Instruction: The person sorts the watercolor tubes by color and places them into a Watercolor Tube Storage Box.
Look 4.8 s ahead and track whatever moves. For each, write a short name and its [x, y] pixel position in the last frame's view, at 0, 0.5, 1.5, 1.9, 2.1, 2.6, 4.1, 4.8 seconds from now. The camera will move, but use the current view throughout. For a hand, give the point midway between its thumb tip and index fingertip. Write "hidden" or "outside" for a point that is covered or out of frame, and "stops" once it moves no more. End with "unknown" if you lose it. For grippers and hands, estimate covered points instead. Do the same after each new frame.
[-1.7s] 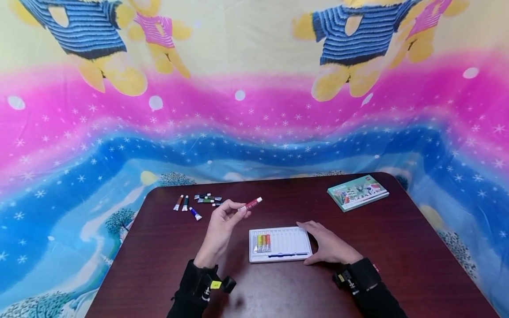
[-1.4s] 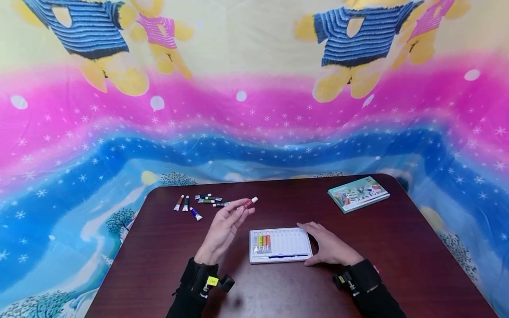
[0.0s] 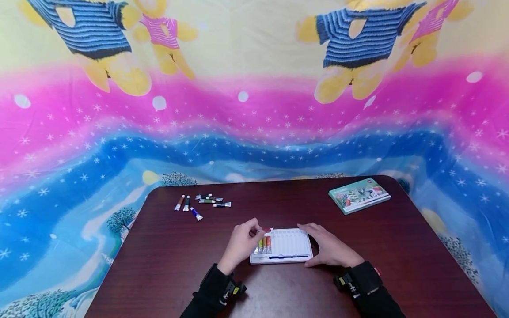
red paint tube: [264, 231] [268, 238] [264, 215] [261, 213] [261, 214] [262, 215] [269, 225] [264, 222]
left hand: [263, 235] [269, 241] [263, 220] [261, 208] [261, 209] [263, 211] [269, 228] [267, 228]

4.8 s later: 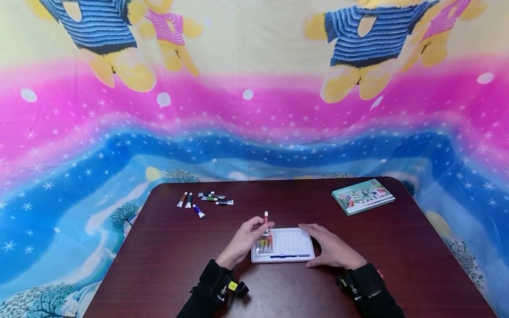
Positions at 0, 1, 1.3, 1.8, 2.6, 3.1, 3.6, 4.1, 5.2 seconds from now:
red paint tube: [266, 222] [273, 237] [275, 238] stops
violet-blue paint tube: [198, 211] [198, 211] [198, 211] [198, 211] [198, 211] [198, 211] [198, 211] [204, 216] [239, 204]
left hand: [269, 227] [277, 236] [276, 241] [278, 239] [278, 241] [273, 238] [213, 211] [207, 216] [241, 204]

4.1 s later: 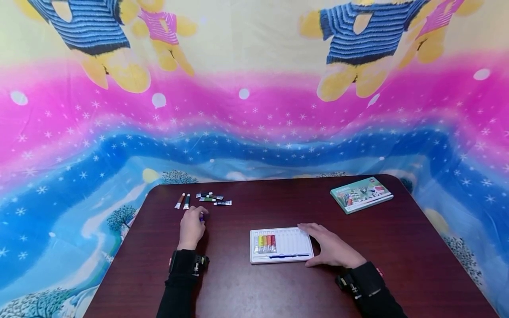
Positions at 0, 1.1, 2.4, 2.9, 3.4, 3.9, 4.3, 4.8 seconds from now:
violet-blue paint tube: [201, 217] [236, 205] [277, 235] [277, 240] stops
left hand: [205, 217] [239, 204] [281, 236] [282, 242] [282, 240] [283, 241] [258, 222] [227, 206]

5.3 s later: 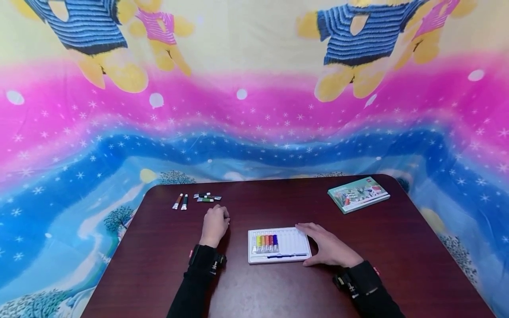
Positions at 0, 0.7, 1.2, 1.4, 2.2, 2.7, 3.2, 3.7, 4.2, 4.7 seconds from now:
dark blue paint tube: [224, 215] [235, 209] [248, 212] [248, 213] [277, 235] [280, 239] stops
left hand: [229, 218] [238, 207] [250, 212] [252, 213] [282, 235] [284, 240] [284, 240] [284, 240] [232, 210] [207, 204]

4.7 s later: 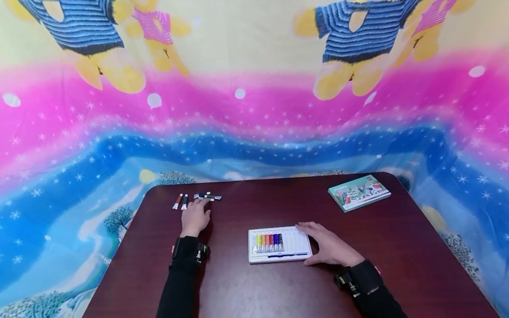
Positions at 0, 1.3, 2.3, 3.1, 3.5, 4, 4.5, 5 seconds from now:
black paint tube: [202, 195] [218, 207] [219, 210] [221, 202] [233, 199] [245, 210] [236, 219] [238, 223]
light green paint tube: [208, 200] [213, 212] [211, 219] stops
olive-brown paint tube: [215, 197] [230, 209] stops
left hand: [207, 204] [219, 208] [201, 201] [222, 203] [233, 196] [246, 208] [237, 217] [209, 206]

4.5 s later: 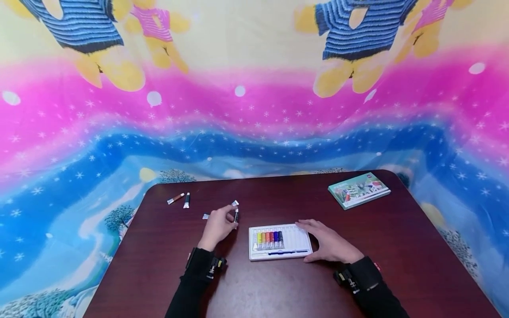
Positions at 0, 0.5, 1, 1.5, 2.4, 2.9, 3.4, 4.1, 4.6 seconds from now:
dark green paint tube: [187, 201] [187, 201] [190, 208] [192, 210] [232, 197] [241, 206] [258, 213] [283, 235] [284, 236]
left hand: [238, 215] [209, 204] [193, 211] [190, 215] [233, 196] [243, 207] [262, 217] [287, 236] [289, 238]

